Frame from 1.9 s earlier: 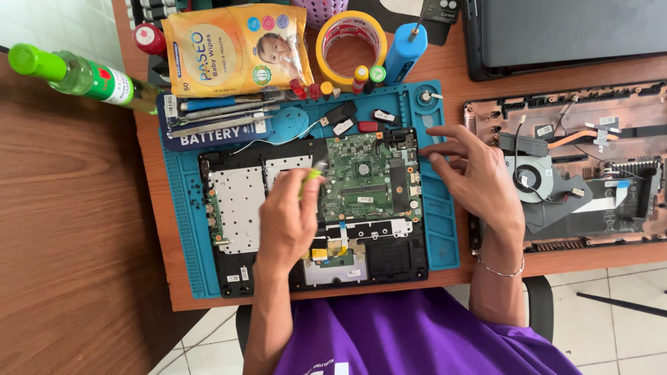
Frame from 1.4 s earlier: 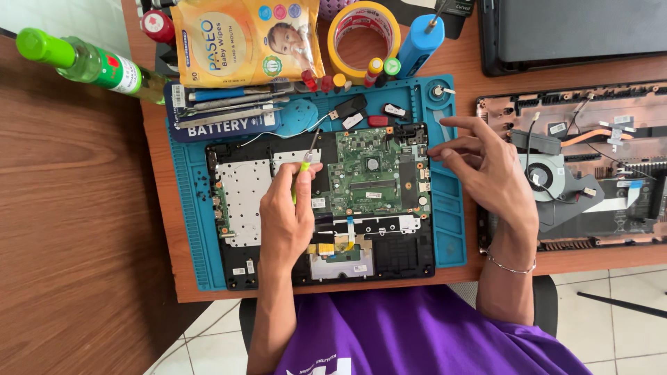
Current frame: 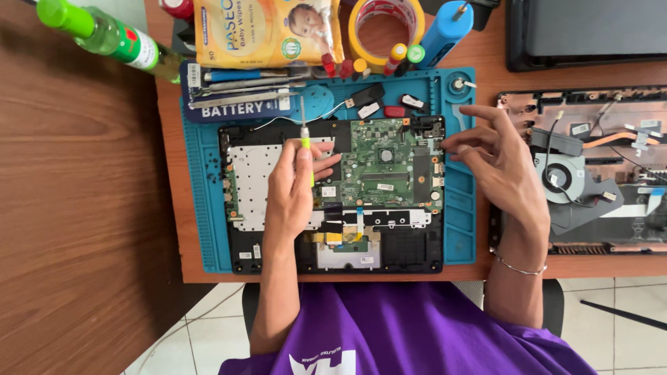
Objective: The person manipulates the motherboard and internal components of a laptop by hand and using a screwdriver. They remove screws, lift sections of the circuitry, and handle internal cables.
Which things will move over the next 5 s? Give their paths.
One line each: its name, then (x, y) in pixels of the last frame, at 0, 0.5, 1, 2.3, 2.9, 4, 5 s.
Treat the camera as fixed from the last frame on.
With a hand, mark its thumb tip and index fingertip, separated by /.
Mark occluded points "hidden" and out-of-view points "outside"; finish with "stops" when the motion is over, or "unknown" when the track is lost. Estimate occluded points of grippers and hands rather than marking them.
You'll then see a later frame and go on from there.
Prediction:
lime green screwdriver: (305, 141) (306, 141) (307, 139) (316, 135) (326, 137) (315, 124) (315, 125)
left hand: (304, 146)/(319, 157) (303, 147)/(319, 158) (305, 145)/(321, 155) (314, 140)/(330, 148) (325, 144)/(339, 152) (311, 126)/(328, 137) (311, 129)/(327, 139)
right hand: (463, 148)/(464, 111) (468, 144)/(473, 105) (467, 144)/(469, 106) (465, 150)/(465, 111) (468, 146)/(467, 109) (469, 142)/(471, 111) (439, 180)/(431, 142)

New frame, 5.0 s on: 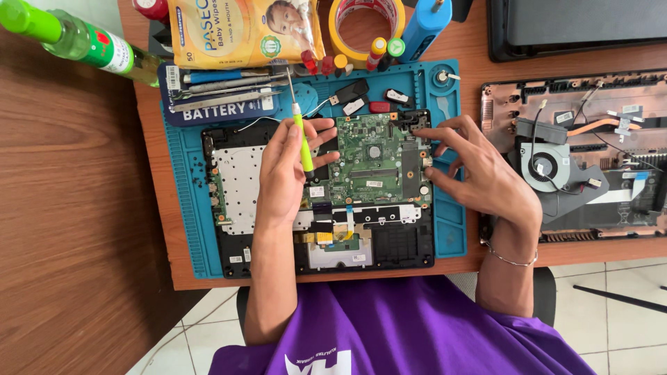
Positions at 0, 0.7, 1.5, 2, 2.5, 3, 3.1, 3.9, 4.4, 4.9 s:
lime green screwdriver: (299, 123) (298, 121) (300, 121) (304, 127) (306, 133) (268, 162) (271, 172) (294, 175) (340, 189) (399, 202)
left hand: (295, 127)/(312, 137) (294, 127)/(312, 137) (296, 130)/(314, 141) (300, 134)/(318, 145) (301, 137)/(319, 146) (266, 166)/(283, 170) (269, 173)/(286, 175) (294, 179)/(298, 185) (340, 195)/(335, 194) (395, 210)/(389, 203)
right hand: (427, 173)/(418, 135) (448, 139)/(430, 131) (447, 137)/(430, 127) (447, 136)/(430, 127) (443, 138)/(430, 122) (438, 137)/(427, 127) stops

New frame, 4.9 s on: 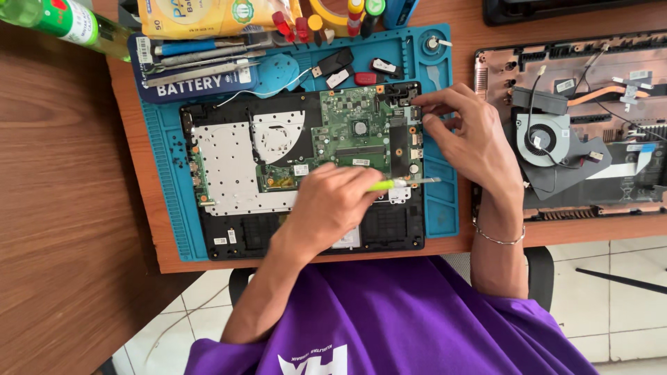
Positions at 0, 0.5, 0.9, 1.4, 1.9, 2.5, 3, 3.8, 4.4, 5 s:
lime green screwdriver: (388, 184) (408, 188) (361, 174) (288, 159) (264, 160) (232, 166) (231, 169) (225, 181) (223, 197) (223, 202)
green laptop motherboard: (359, 143) (359, 143) (359, 143) (359, 143) (359, 143) (359, 143) (358, 145) (356, 146) (351, 153) (351, 155)
left hand: (383, 193)/(376, 185) (398, 180)/(395, 179) (368, 179)/(361, 177) (290, 165)/(287, 161) (265, 166)/(265, 161) (233, 172)/(243, 168) (234, 179)/(241, 178) (228, 188)/(240, 184) (226, 202)/(240, 205) (226, 206)/(240, 208)
right hand: (428, 114)/(417, 101) (429, 117)/(417, 101) (425, 121)/(416, 101) (424, 132)/(414, 102) (428, 120)/(417, 100) (428, 113)/(421, 102) (428, 111)/(422, 103) (432, 109)/(420, 98) (416, 113)/(404, 98) (414, 116)/(404, 101)

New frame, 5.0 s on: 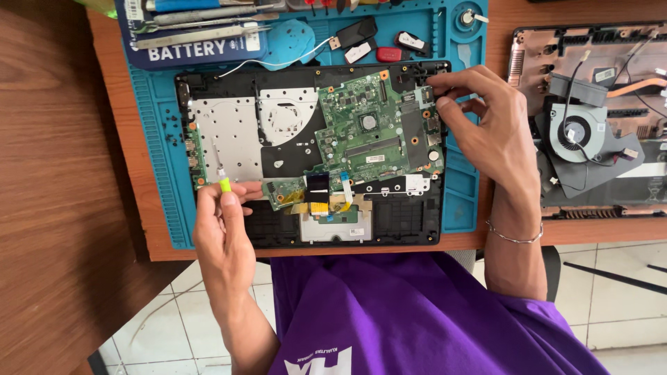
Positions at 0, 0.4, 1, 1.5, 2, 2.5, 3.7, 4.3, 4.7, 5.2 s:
lime green screwdriver: (225, 185) (217, 180) (221, 161) (227, 160) (228, 160) (228, 160) (237, 162) (210, 168) (138, 190) (146, 181)
green laptop motherboard: (369, 139) (372, 132) (377, 129) stops
left hand: (228, 191)/(243, 193) (218, 186)/(238, 185) (222, 168)/(241, 168) (230, 166)/(245, 166) (231, 167)/(247, 165) (231, 167)/(248, 165) (240, 167)/(252, 161) (217, 173)/(225, 167) (148, 194)/(140, 190) (157, 186)/(147, 186)
right hand: (443, 99)/(433, 80) (449, 93)/(442, 81) (456, 92)/(453, 86) (456, 99)/(448, 86) (458, 95)/(451, 81) (455, 95)/(449, 81) (453, 95)/(451, 80) (450, 110)/(446, 84) (444, 103)/(454, 84) (451, 101)/(445, 83)

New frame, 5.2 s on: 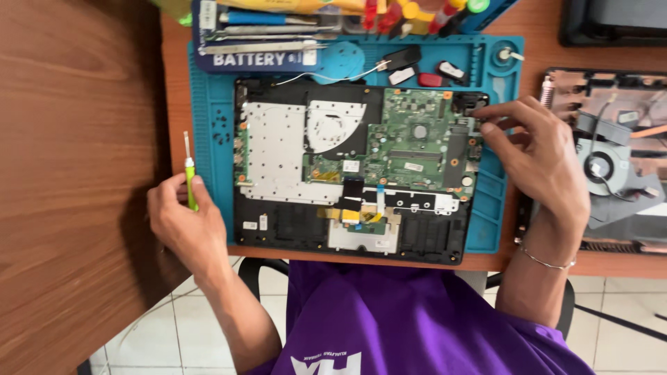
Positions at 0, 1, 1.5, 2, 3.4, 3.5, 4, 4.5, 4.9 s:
left hand: (197, 179)/(189, 179) (306, 141)/(302, 133) (396, 133)/(386, 101) stops
right hand: (485, 127)/(480, 111) (492, 129)/(492, 111) (491, 130)/(489, 116) (489, 130)/(493, 116) (493, 138)/(490, 119) (495, 139)/(490, 122) (499, 137)/(493, 119) (501, 140)/(490, 122) (500, 145)/(490, 121)

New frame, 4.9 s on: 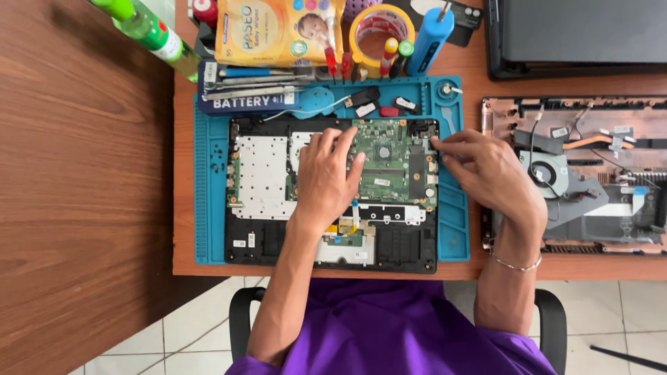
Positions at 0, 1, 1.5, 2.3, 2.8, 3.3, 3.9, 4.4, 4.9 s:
left hand: (363, 155)/(354, 129) (363, 162)/(354, 129) (360, 172)/(357, 140) (361, 175)/(356, 144) (359, 174)/(356, 141) (355, 168)/(351, 137) (352, 163)/(353, 142) stops
right hand: (445, 158)/(435, 142) (430, 163)/(439, 143) (432, 156)/(441, 138) (429, 155)/(441, 141) (430, 154)/(441, 139) (429, 154)/(441, 137) (428, 164)/(439, 149) stops

